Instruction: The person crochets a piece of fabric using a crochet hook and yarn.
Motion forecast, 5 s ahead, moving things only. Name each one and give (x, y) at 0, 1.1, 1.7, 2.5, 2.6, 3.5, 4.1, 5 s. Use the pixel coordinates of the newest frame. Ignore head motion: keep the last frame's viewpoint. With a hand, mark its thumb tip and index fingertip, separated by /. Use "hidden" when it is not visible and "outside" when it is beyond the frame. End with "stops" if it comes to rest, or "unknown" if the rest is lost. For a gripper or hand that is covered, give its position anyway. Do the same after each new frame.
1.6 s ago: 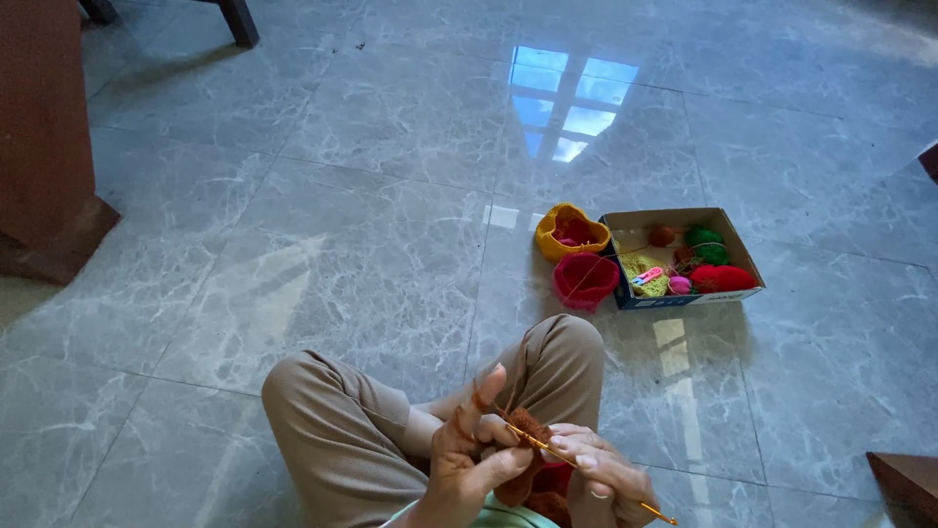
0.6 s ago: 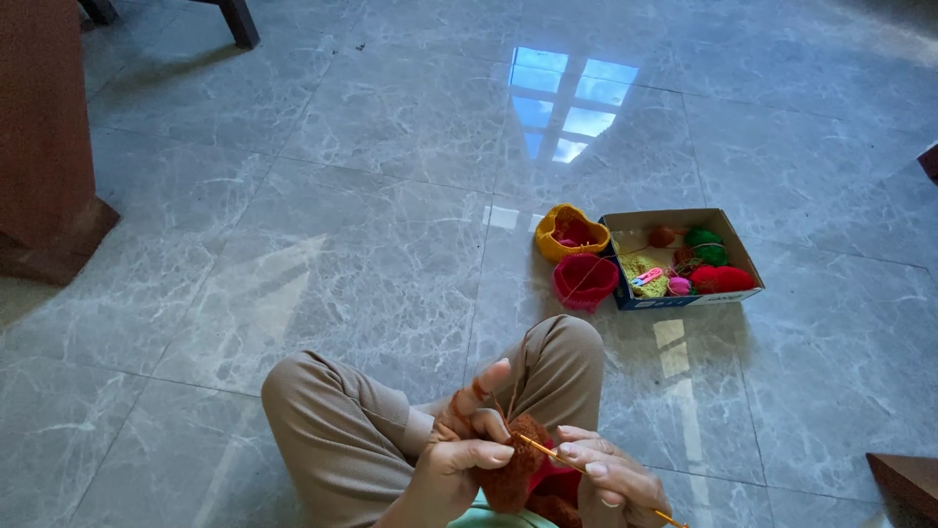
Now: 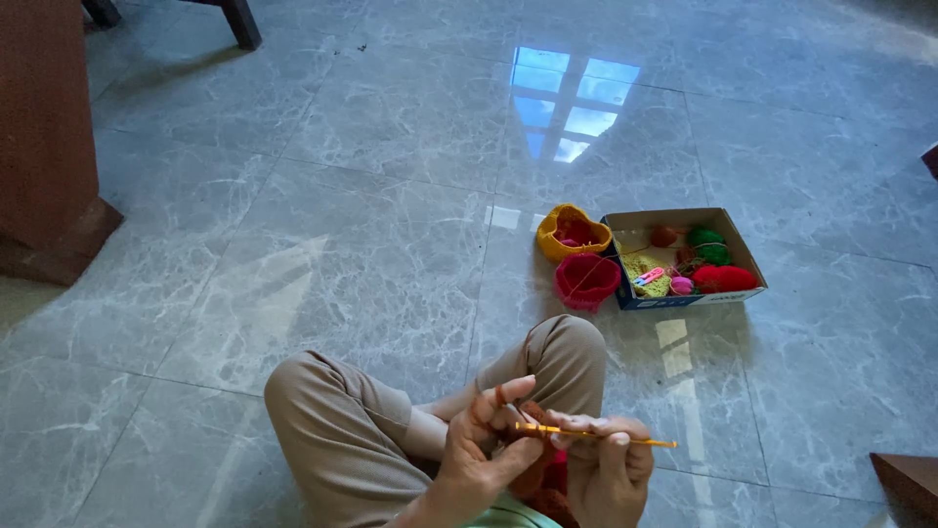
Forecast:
orange metal crochet hook: (594, 436) (601, 450) (592, 431) (597, 431) (601, 440) (556, 477) (576, 475) (604, 450)
brown and red crocheted fabric: (539, 469) (527, 470) (545, 461) (541, 461) (540, 461) (547, 447) (538, 465) (559, 475)
left hand: (535, 450)/(530, 384) (499, 452)/(518, 379) (528, 457)/(522, 382) (514, 449)/(516, 401) (510, 447)/(513, 403) (512, 426)/(507, 415) (514, 442)/(516, 378) (484, 454)/(492, 449)
right hand: (624, 439)/(602, 429) (626, 453)/(597, 444) (614, 433)/(596, 426) (635, 434)/(604, 426) (633, 445)/(602, 435) (537, 480)/(551, 471) (600, 508)/(588, 474) (629, 448)/(603, 444)

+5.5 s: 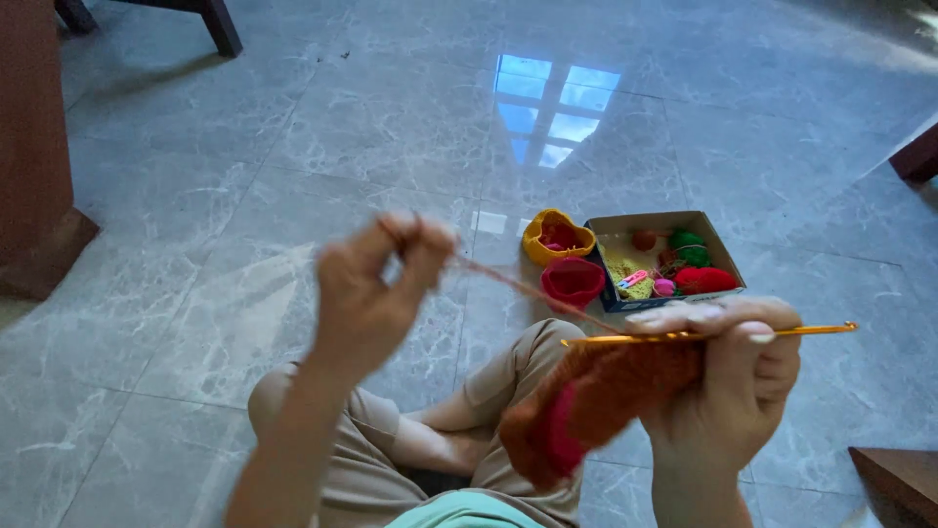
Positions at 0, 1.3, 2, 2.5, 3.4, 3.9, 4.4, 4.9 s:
orange metal crochet hook: (709, 336) (546, 440) (584, 448) (583, 447) (587, 451) (556, 437) (577, 439) (577, 429)
brown and red crocheted fabric: (594, 403) (514, 457) (497, 458) (510, 438) (488, 457) (508, 442) (482, 451) (496, 445)
left hand: (442, 244)/(451, 245) (522, 426)/(446, 335) (499, 438)/(475, 341) (508, 435)/(468, 342) (486, 435)/(473, 346) (531, 447)/(469, 353) (483, 431)/(471, 346) (511, 437)/(463, 345)
right hand: (764, 336)/(716, 325) (537, 440)/(533, 425) (596, 455)/(582, 441) (603, 457)/(584, 443) (605, 461)/(585, 447) (547, 442)/(546, 429) (592, 452)/(573, 438) (590, 434)/(574, 425)

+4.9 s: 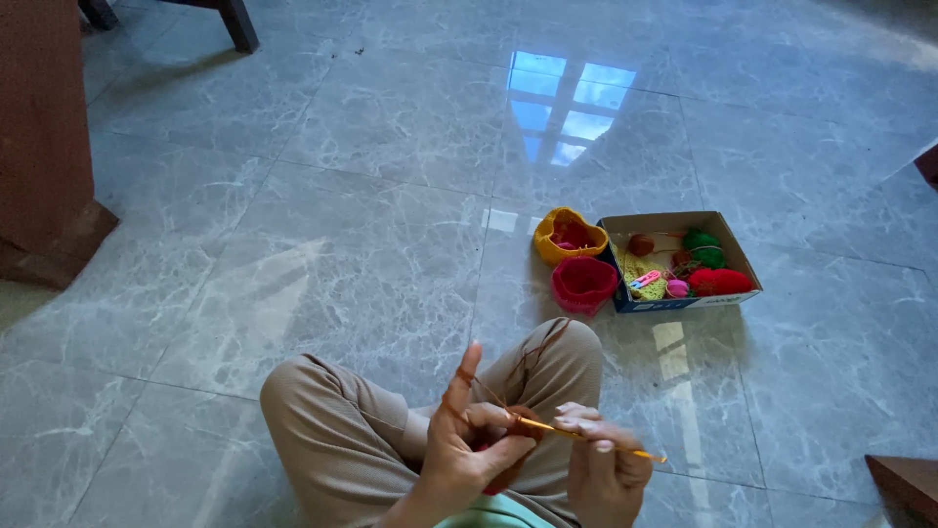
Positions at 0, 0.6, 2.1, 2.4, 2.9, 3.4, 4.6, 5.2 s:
orange metal crochet hook: (589, 439) (567, 439) (591, 477) (595, 461) (569, 436) (559, 449) (559, 422) (562, 438)
brown and red crocheted fabric: (507, 452) (510, 468) (487, 470) (482, 466) (507, 441) (503, 477) (517, 478) (520, 496)
left hand: (522, 445)/(475, 350) (513, 442)/(502, 363) (490, 446)/(499, 370) (482, 442)/(502, 377) (530, 448)/(509, 371) (512, 451)/(511, 369) (507, 451)/(514, 377) (542, 467)/(513, 369)
right hand: (603, 444)/(586, 434) (580, 450)/(570, 439) (596, 496)/(582, 470) (621, 469)/(598, 456) (578, 444)/(568, 437) (567, 460)/(558, 445) (584, 416)/(561, 410) (593, 425)/(570, 424)

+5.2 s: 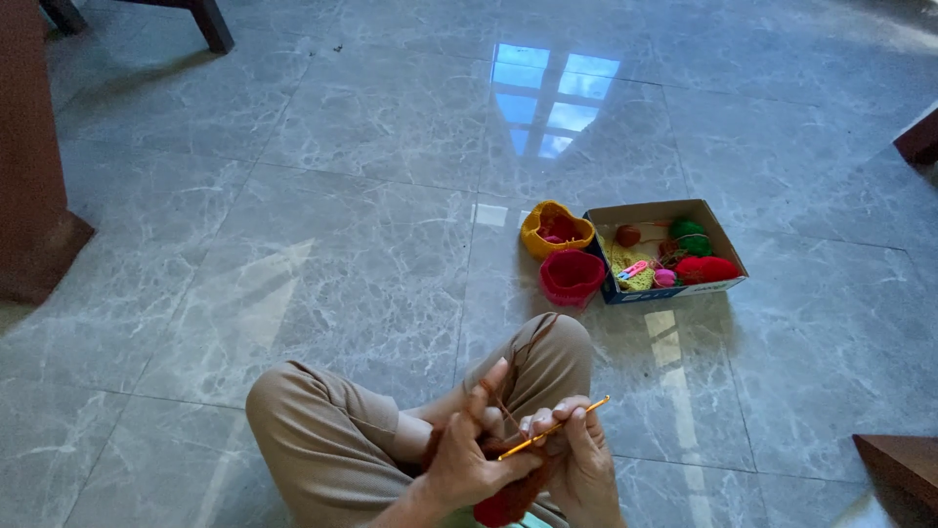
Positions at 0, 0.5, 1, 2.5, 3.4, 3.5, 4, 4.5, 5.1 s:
orange metal crochet hook: (554, 430) (548, 404) (531, 344) (516, 257) (515, 305) (512, 304) (524, 303) (524, 295) (508, 323)
brown and red crocheted fabric: (513, 488) (399, 439) (486, 396) (465, 298) (456, 318) (456, 321) (449, 343) (446, 336) (470, 338)
left hand: (534, 459)/(503, 363) (530, 419)/(526, 322) (518, 353)/(482, 269) (485, 285)/(478, 247) (475, 310)/(467, 257) (479, 317)/(470, 269) (469, 320)/(485, 282) (463, 313)/(478, 273) (481, 315)/(486, 282)
right hand: (584, 415)/(561, 415) (560, 400)/(537, 394) (548, 341)/(529, 335) (514, 262)/(515, 256) (510, 308)/(508, 292) (510, 306)/(507, 293) (548, 290)/(530, 294) (530, 291)/(519, 292) (525, 340)/(519, 329)

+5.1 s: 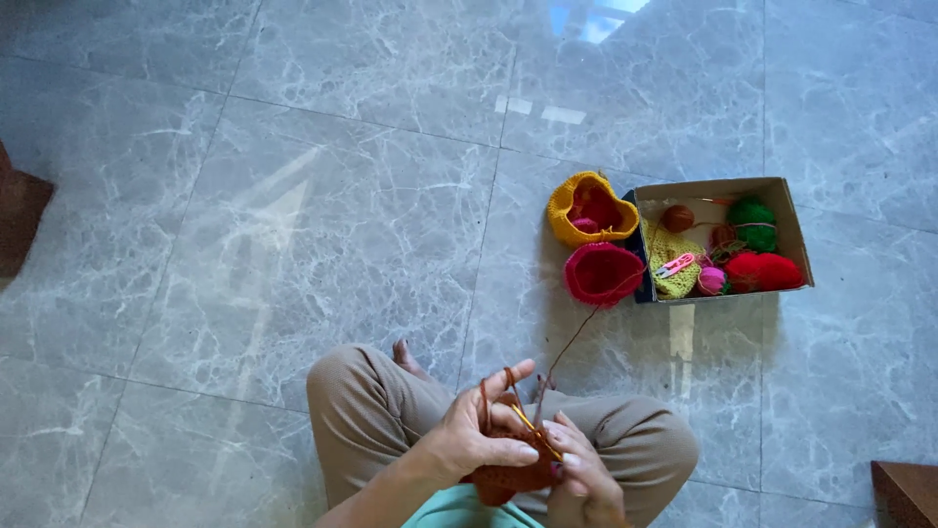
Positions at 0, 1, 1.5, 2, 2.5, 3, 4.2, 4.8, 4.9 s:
orange metal crochet hook: (557, 455) (588, 449) (585, 452) (598, 446) (570, 457) (589, 439) (594, 475) (587, 470) (599, 482)
brown and red crocheted fabric: (513, 472) (509, 475) (502, 480) (498, 484) (524, 480) (508, 485) (526, 458) (525, 478) (513, 477)
left hand: (527, 455)/(532, 368) (538, 451)/(525, 354) (530, 462)/(538, 373) (523, 460)/(545, 396) (543, 448)/(534, 366) (534, 464)/(552, 401) (540, 432)/(533, 371) (542, 451)/(553, 391) (530, 443)/(548, 400)
right hand: (576, 493)/(568, 463) (602, 454)/(586, 444) (608, 461)/(587, 447) (633, 448)/(607, 443) (563, 459)/(563, 445) (619, 441)/(593, 434) (590, 485)/(593, 463) (598, 499)/(591, 472) (626, 509)/(606, 477)

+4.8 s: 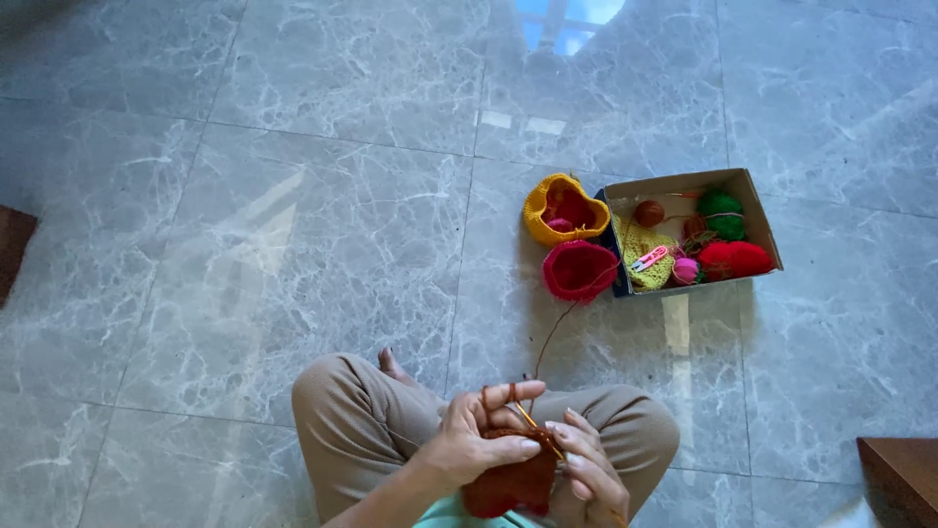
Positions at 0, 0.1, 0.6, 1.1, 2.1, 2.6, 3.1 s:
orange metal crochet hook: (572, 465) (583, 475) (565, 437) (546, 415) (573, 442) (562, 433) (580, 453)
left hand: (527, 450)/(537, 391) (516, 443)/(532, 400) (535, 449)/(536, 357) (532, 438)/(503, 347) (537, 439)/(526, 364) (533, 440)/(531, 368) (518, 445)/(528, 373)
right hand: (584, 492)/(576, 466) (610, 499)/(591, 470) (575, 442)/(557, 430) (538, 435)/(543, 423) (567, 450)/(565, 437) (573, 452)/(561, 432) (600, 474)/(581, 451)

